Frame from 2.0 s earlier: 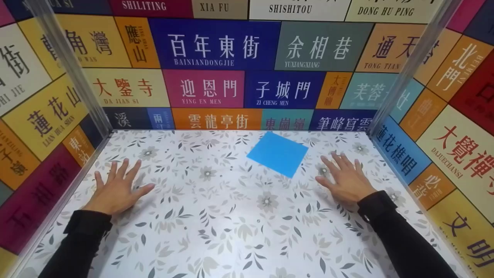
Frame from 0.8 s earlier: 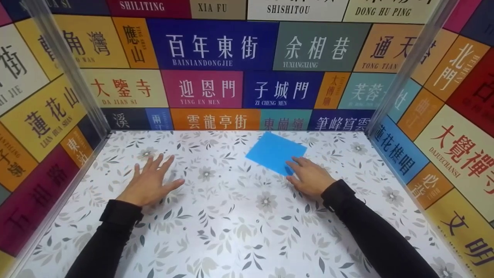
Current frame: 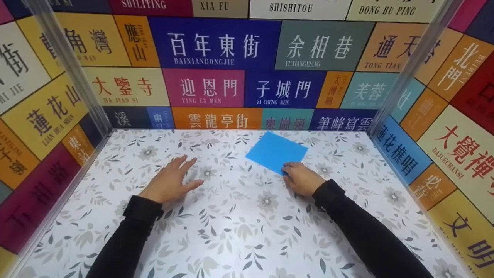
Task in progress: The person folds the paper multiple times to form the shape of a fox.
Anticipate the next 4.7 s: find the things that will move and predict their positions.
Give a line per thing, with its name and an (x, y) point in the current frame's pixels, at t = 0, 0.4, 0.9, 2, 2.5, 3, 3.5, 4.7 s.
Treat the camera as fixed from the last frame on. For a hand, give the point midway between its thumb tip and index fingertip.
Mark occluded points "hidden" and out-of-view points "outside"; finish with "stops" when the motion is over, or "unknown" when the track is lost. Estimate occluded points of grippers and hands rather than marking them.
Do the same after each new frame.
blue square origami paper: (277, 153) (273, 155) (267, 159) (253, 169) (247, 174) (242, 182) (240, 186) (245, 199)
left hand: (204, 166) (209, 168) (217, 172) (229, 176) (232, 179) (233, 181) (232, 185) (236, 197)
right hand: (287, 169) (284, 173) (281, 176) (271, 188) (265, 194) (258, 200) (258, 206) (264, 191)

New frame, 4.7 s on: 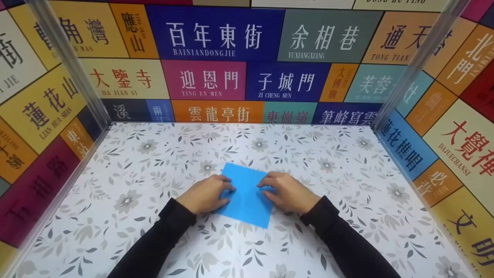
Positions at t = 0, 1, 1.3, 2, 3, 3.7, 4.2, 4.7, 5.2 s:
left hand: (236, 192) (238, 196) (238, 196) (238, 193) (244, 168) (236, 166) stops

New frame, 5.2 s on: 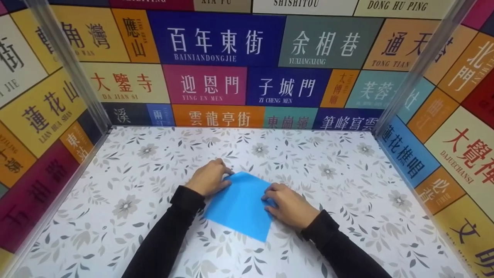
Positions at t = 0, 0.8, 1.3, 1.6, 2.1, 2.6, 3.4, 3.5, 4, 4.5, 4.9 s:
blue square origami paper: (241, 205) (240, 206) (240, 206) (240, 205) (240, 207) (243, 209) (248, 211) (248, 212) (251, 213) (255, 213) (257, 213)
left hand: (237, 174) (241, 172) (243, 172) (243, 170) (243, 179) (247, 183) (245, 195) (245, 196) (247, 200) (251, 207) (253, 210)

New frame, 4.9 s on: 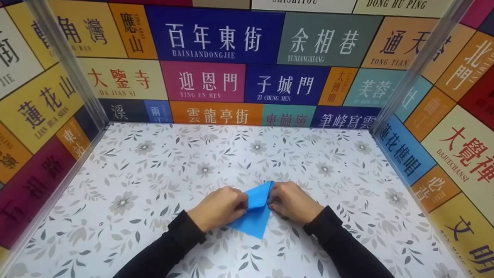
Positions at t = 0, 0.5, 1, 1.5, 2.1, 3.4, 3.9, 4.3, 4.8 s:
left hand: (251, 207) (253, 211) (252, 215) (253, 216) stops
right hand: (274, 202) (276, 203) (276, 203) (276, 199) (267, 206) stops

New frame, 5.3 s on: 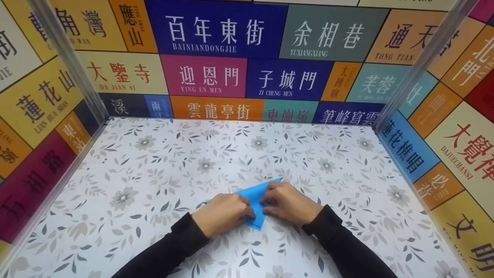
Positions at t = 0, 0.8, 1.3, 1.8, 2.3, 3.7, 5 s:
right hand: (266, 204) (266, 205) (266, 205) (266, 206) (266, 207) (266, 208) (267, 191)

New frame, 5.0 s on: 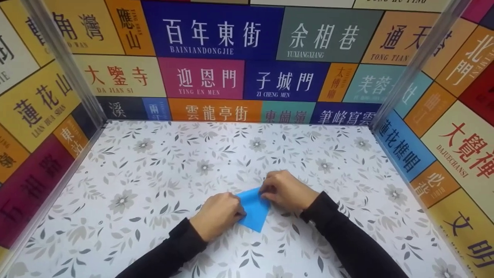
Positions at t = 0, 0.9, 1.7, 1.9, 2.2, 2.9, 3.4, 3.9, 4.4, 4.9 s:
right hand: (266, 192) (251, 188) (250, 186) (251, 185) (254, 184) (261, 181) (268, 179) (271, 178) (276, 176) (283, 174)

